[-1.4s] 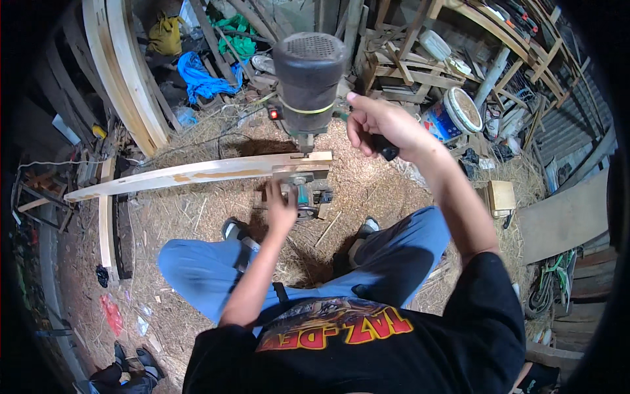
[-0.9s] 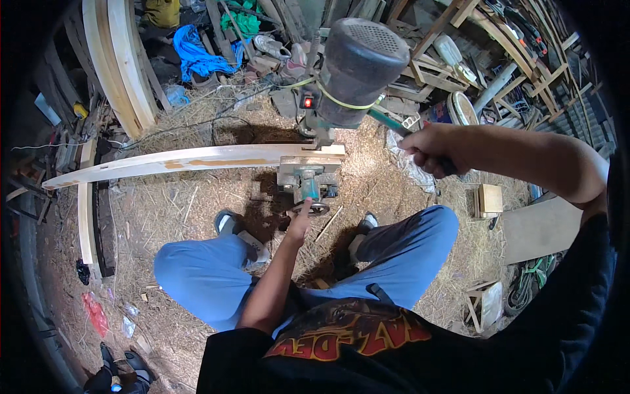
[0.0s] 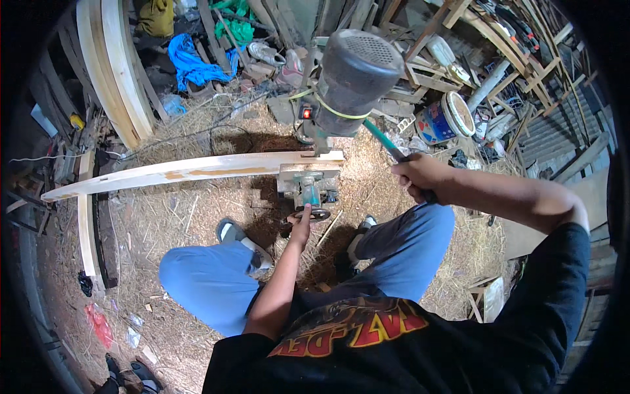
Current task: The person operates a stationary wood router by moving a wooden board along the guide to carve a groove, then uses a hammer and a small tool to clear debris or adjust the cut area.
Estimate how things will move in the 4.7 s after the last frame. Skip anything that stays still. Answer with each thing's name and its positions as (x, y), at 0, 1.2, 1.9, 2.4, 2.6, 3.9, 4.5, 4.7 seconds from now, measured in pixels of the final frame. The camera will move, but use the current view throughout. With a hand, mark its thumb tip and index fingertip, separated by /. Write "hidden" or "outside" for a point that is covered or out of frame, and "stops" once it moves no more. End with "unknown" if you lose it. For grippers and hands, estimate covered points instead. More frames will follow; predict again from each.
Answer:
green feed lever with black grip: (396, 154) (407, 45) (407, 54) (407, 54) (407, 54) (407, 54) (421, 38) (422, 50)
metal handwheel with crank knob: (309, 216) (306, 214) (311, 214) (311, 214) (312, 214) (343, 229) stops
dark grey router motor head: (352, 83) (352, 83) (352, 83) (352, 83) (352, 83) (352, 83) (385, 71) (367, 75)
left hand: (306, 205)/(299, 212) (289, 225)/(280, 223) (294, 225)/(284, 227) (293, 224)/(283, 226) (298, 226)/(289, 227) (385, 95)/(379, 70) (399, 61)/(394, 43) (378, 62)/(376, 43)
right hand: (392, 169)/(398, 178) (412, 79)/(393, 63) (345, 198)/(340, 199) (343, 195)/(338, 193) (343, 196)/(339, 194) (367, 170)/(360, 171) outside outside/(424, 14)

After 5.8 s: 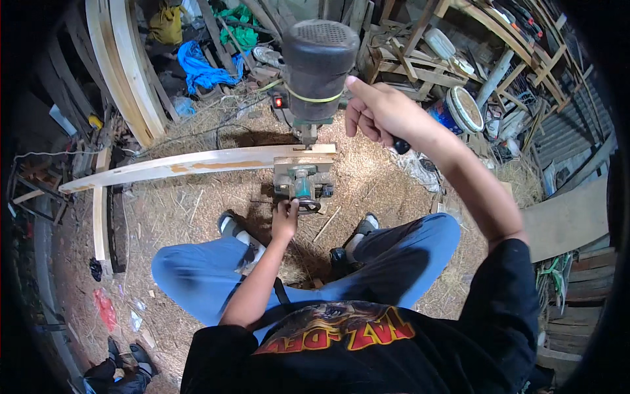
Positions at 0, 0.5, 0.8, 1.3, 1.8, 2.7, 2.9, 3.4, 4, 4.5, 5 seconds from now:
green feed lever with black grip: (379, 130) (365, 121) (361, 125) (361, 137) (365, 137) (398, 58) stops
left hand: (295, 202)/(288, 204) (308, 205)/(293, 211) (314, 217)/(294, 212) (308, 207)/(292, 212) (304, 202)/(292, 198) (278, 218)/(273, 221) (287, 216)/(280, 221) (291, 218)/(282, 225) (300, 218)/(290, 225) stops
right hand: (350, 78)/(357, 127) (378, 129)/(388, 138) (371, 144)/(384, 149) (366, 159)/(377, 168) (389, 123)/(374, 128) (361, 101)/(354, 92) (355, 171)/(354, 166) (358, 175)/(352, 172) (356, 192)/(353, 181) (353, 197)/(350, 188) (350, 197)/(348, 187)

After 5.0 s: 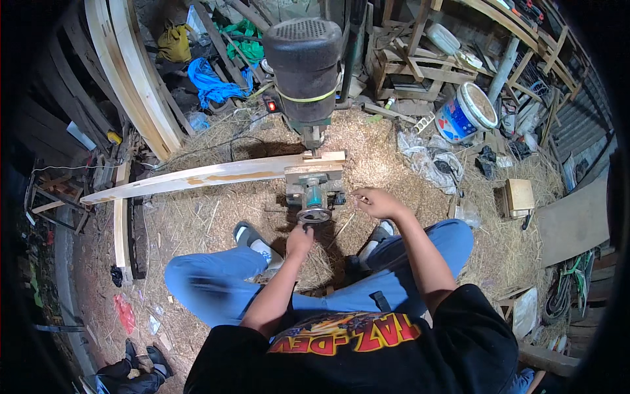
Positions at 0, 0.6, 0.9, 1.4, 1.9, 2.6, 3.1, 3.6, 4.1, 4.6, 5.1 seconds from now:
green feed lever with black grip: (350, 47) (350, 47) (350, 47) (366, 39) (361, 134) (367, 122) (356, 115) (360, 123) (358, 132) (355, 133) (351, 141)
left hand: (311, 227)/(303, 231) (286, 150)/(283, 143) (299, 46)/(293, 36) (300, 51)/(299, 42) (302, 67)/(302, 50) (302, 69)/(301, 52) (315, 210)/(300, 199) (318, 215)/(311, 210) (318, 218)/(312, 213) (319, 218)/(312, 214) (322, 220)/(315, 216)
right hand: (356, 203)/(355, 194) (356, 170)/(355, 167) outside outside (330, 141)/(353, 162) (372, 159)/(371, 170) (367, 68)/(343, 154) (366, 143)/(372, 151) (362, 150)/(374, 159) (362, 159)/(375, 160) (364, 171)/(373, 169)

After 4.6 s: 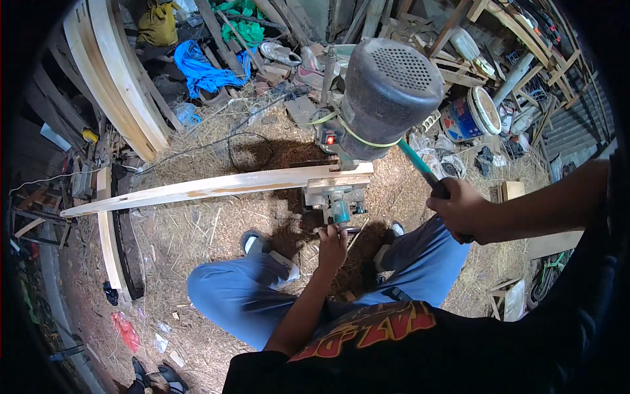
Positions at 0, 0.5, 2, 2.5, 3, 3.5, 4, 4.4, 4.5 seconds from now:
green feed lever with black grip: (431, 179) (426, 187) (487, 116) stops
metal handwheel with crank knob: (341, 231) (343, 232) (343, 233) (345, 232) (349, 232) (353, 234) stops
left hand: (344, 232)/(335, 227) (347, 234)/(337, 229) (321, 229)/(326, 240) (330, 230)/(334, 232) (339, 233)/(342, 234) (335, 232)/(335, 235) (334, 233)/(335, 235) (320, 230)/(316, 224) (323, 215)/(321, 208)
right hand: (429, 203)/(438, 203) (427, 214)/(433, 210) (462, 97)/(427, 81) (417, 177)/(402, 180) (422, 186)/(413, 187) (412, 188)/(405, 188) (412, 187)/(405, 187) (396, 192)/(392, 188) (401, 192)/(398, 187)

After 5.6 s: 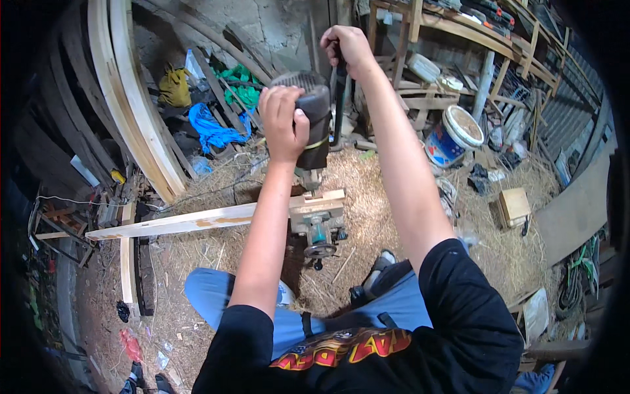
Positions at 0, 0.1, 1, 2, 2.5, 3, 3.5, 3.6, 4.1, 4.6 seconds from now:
green feed lever with black grip: (341, 91) (343, 97) (355, 170) (354, 169) (351, 175) (354, 190) (339, 186) (334, 186) (346, 125) (331, 95)
left hand: (303, 110)/(301, 94) (303, 111)/(302, 94) (300, 216)/(290, 205) (316, 243)/(322, 253) (332, 247)/(333, 248) (334, 250)/(321, 255) (329, 252)/(313, 255) (328, 257)/(311, 254) (324, 263)/(312, 252) (310, 253)/(314, 249)
right hand: (331, 34)/(323, 45) (334, 40)/(327, 52) (369, 112)/(359, 172) (363, 181)/(374, 189) (363, 187)/(374, 192) (360, 209)/(372, 210) (352, 175)/(347, 183) (364, 166)/(349, 191) (407, 101)/(363, 91) (341, 208)/(341, 209)

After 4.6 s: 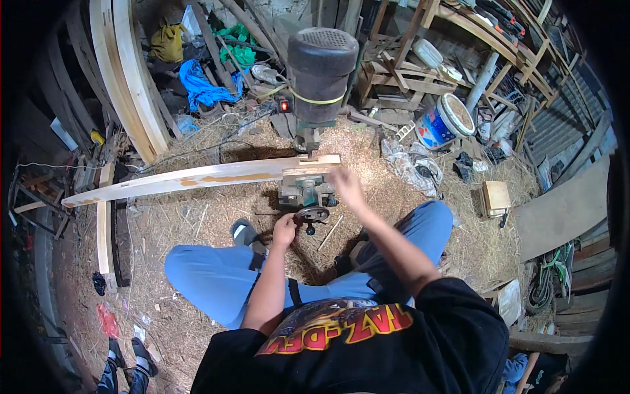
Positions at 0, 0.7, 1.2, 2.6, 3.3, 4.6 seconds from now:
green feed lever with black grip: (354, 54) (354, 54) (354, 54) (354, 54) (354, 54) (372, 96)
left hand: (292, 220)/(297, 216) (292, 221)/(294, 213) (292, 220)/(292, 212) (294, 220)/(295, 213) (294, 180)/(293, 171) (317, 76)/(321, 57)
right hand: (332, 173)/(330, 174) (300, 234)/(304, 233) (301, 232)/(304, 235) (315, 230)/(319, 236) (330, 210)/(330, 213) (380, 81)/(373, 118)

